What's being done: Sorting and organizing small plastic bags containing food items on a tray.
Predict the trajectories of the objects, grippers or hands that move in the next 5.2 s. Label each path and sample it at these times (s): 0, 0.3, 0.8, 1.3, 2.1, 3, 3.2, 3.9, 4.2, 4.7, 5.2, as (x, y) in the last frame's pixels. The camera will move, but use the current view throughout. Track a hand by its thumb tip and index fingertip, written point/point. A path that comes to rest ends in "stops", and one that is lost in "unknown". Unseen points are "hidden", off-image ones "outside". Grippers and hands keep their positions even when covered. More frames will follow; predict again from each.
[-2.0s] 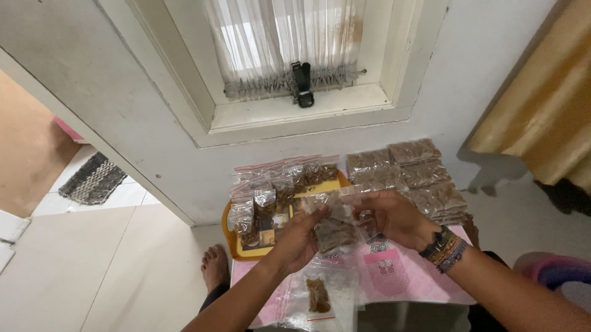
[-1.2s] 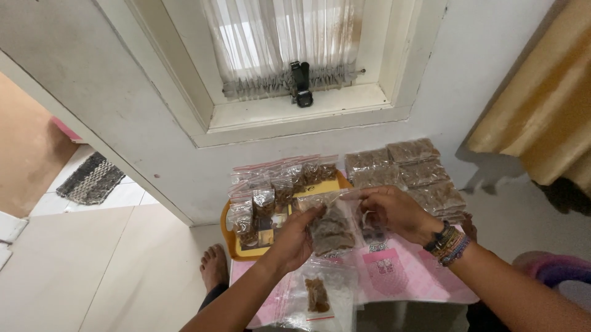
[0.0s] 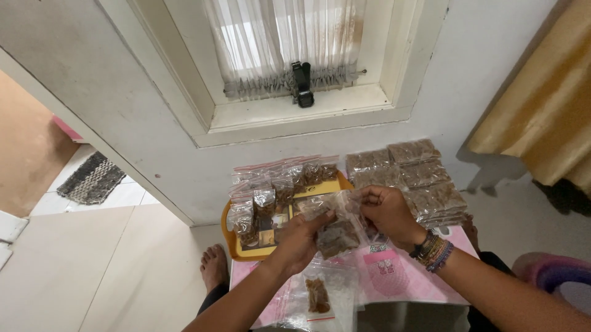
large clear zip bag filled with brown packets: (335, 226) (336, 227) (335, 227) (338, 226) (333, 214) (331, 211) (335, 206) (339, 218) (333, 215) (338, 216) (341, 218)
left hand: (333, 214)/(337, 216) (331, 212)/(333, 213) (322, 205)/(330, 213) (332, 213)/(337, 213) (333, 208)/(328, 208) (325, 200)/(324, 206) (327, 198)/(327, 195) (333, 213)/(331, 212) (327, 206)/(326, 206) (331, 209)/(329, 209) (328, 204)/(328, 204)
right hand: (355, 205)/(351, 200) (353, 217)/(343, 202) (356, 211)/(344, 202) (353, 210)/(349, 201) (362, 182)/(372, 168) (330, 206)/(327, 210) (335, 196)/(332, 208) (345, 209)/(343, 207) (351, 206)/(348, 205) (350, 208)/(348, 206) (356, 203)/(350, 197)

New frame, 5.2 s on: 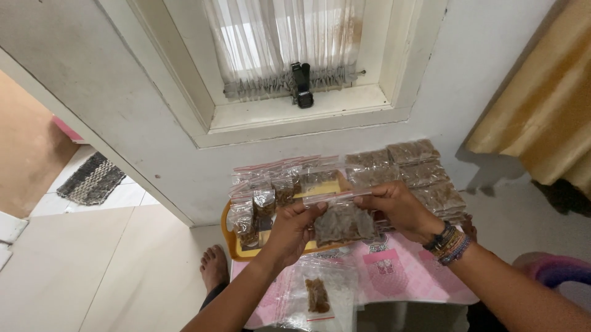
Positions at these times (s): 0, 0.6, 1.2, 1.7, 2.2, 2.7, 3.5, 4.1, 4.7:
large clear zip bag filled with brown packets: (340, 218) (341, 217) (347, 222) (346, 221) (345, 221) (343, 215) (336, 206) (333, 216) (335, 215)
left hand: (327, 204)/(327, 204) (330, 208)/(329, 203) (315, 208)/(322, 201) (306, 198)/(317, 204) (336, 222)/(335, 213) (334, 227)/(334, 207) (310, 224)/(309, 174) (331, 220)/(326, 204) (333, 217)/(328, 207)
right hand: (356, 202)/(349, 197) (359, 203)/(352, 200) (368, 200)/(355, 195) (377, 206)/(363, 206) (378, 200)/(363, 205) (365, 213)/(356, 218) (356, 199)/(356, 206) (346, 206)/(353, 214) (353, 205)/(352, 193)

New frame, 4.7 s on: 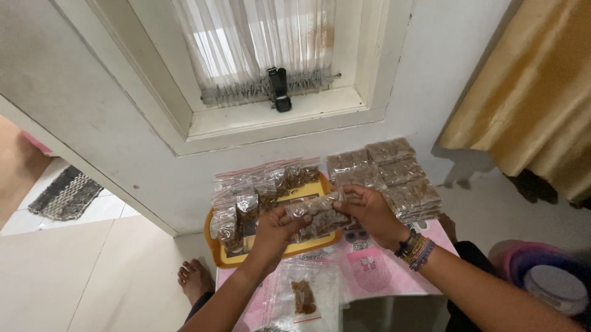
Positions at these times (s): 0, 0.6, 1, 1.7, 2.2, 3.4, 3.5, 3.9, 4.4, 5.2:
large clear zip bag filled with brown packets: (317, 215) (397, 164) (401, 168) (395, 168) stops
clear zip bag with red seal: hidden hidden hidden hidden hidden (311, 278) (311, 278) (311, 278) (318, 275) (302, 218)
left hand: (314, 218)/(309, 208) (285, 207)/(283, 196) (282, 205)/(281, 195) (283, 212)/(289, 203) (309, 258)/(311, 255) (296, 303)/(299, 302) (306, 306)/(302, 301) (303, 306)/(297, 298) (302, 308)/(293, 288) (296, 212)/(298, 208)
right hand: (333, 205)/(332, 192) (416, 154)/(425, 147) (419, 157)/(426, 152) (417, 157)/(425, 149) (337, 225)/(340, 233) (334, 269)/(321, 268) (330, 269)/(321, 267) (325, 267)/(323, 269) (317, 241)/(321, 245) (329, 214)/(332, 198)

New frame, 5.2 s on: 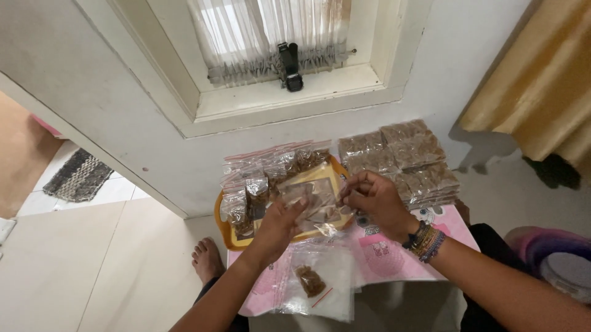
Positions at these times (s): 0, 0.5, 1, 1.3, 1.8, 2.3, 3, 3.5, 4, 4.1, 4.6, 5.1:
clear zip bag with red seal: (314, 203) (320, 205) (322, 208) (323, 213) (328, 214) (317, 212) (314, 198) (298, 191) (268, 178) (270, 177) (269, 178) (283, 181)
small packet of brown food: (236, 208) (236, 208) (236, 208) (236, 208) (236, 208) (236, 208) (236, 208) (236, 208) hidden hidden hidden (323, 196)
left hand: (309, 197)/(310, 192) (326, 225)/(327, 221) (322, 223)/(318, 225) (321, 214)/(318, 211) (324, 218)/(329, 210) (309, 204)/(302, 199) (312, 212)/(307, 197) (281, 193)/(279, 187) (254, 180)/(250, 174) (254, 180)/(252, 175) (254, 181)/(251, 176) (261, 185)/(260, 179)
right hand: (343, 199)/(346, 182) (337, 214)/(337, 175) (343, 207)/(342, 201) (336, 215)/(330, 194) (333, 192)/(329, 196) (342, 201)/(340, 190) (337, 202)/(340, 193) (327, 185)/(329, 179) (256, 222)/(264, 219) (251, 226)/(259, 222) (262, 233)/(268, 228) (323, 204)/(324, 183)

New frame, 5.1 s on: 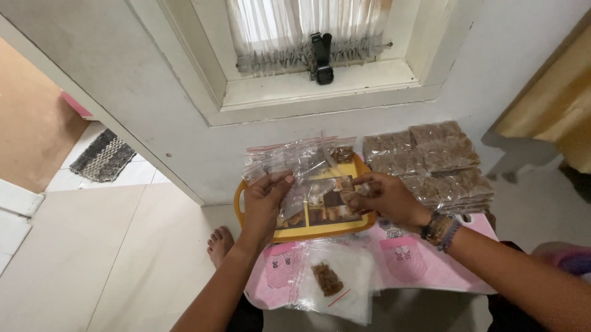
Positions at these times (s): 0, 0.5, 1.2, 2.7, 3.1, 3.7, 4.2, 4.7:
clear zip bag with red seal: (312, 175) (333, 188) (345, 193) (350, 201) (352, 203) (354, 203) (351, 198) (340, 183)
small packet of brown food: (355, 194) (381, 180) (362, 192) (356, 197) (357, 201) (354, 203) (349, 201) (328, 194)
left hand: (291, 178)/(290, 172) (318, 190)/(316, 187) (339, 193)/(338, 188) (322, 188)/(328, 194) (341, 185)/(350, 204) (342, 186)/(352, 212) (352, 211)/(353, 206) (330, 191)/(327, 194)
right hand: (352, 203)/(352, 180) (379, 184)/(379, 169) (371, 180)/(361, 177) (360, 198)/(356, 180) (363, 198)/(354, 183) (365, 203)/(361, 188) (365, 203)/(359, 188) (373, 180)/(369, 165)

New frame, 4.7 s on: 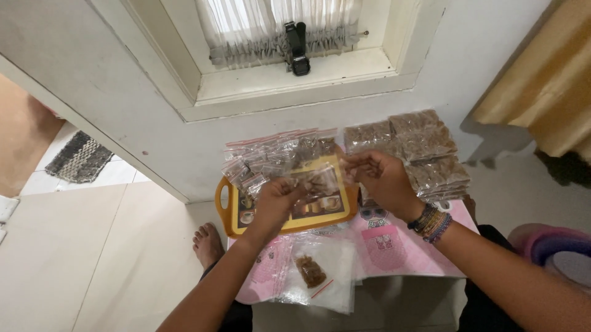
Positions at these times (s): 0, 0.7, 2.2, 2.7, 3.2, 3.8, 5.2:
clear zip bag with red seal: (319, 175) (293, 156) (318, 186) (320, 187) (317, 188) (318, 186) (327, 198)
small packet of brown food: (306, 187) (274, 172) (302, 191) (304, 192) (304, 192) (303, 191) (314, 207)
small packet of brown food: (256, 186) hidden (372, 181) (368, 178) (374, 182) (370, 184) (348, 198)
left hand: (310, 184)/(307, 187) (297, 174)/(292, 165) (315, 190)/(312, 179) (318, 197)/(316, 184) (320, 195)/(321, 183) (315, 191)/(313, 178) (320, 177)/(314, 202)
right hand: (353, 171)/(348, 157) (269, 213)/(274, 210) (361, 172)/(365, 170) (355, 177)/(357, 172) (360, 162)/(368, 174) (362, 188)/(363, 173) (350, 193)/(341, 180)

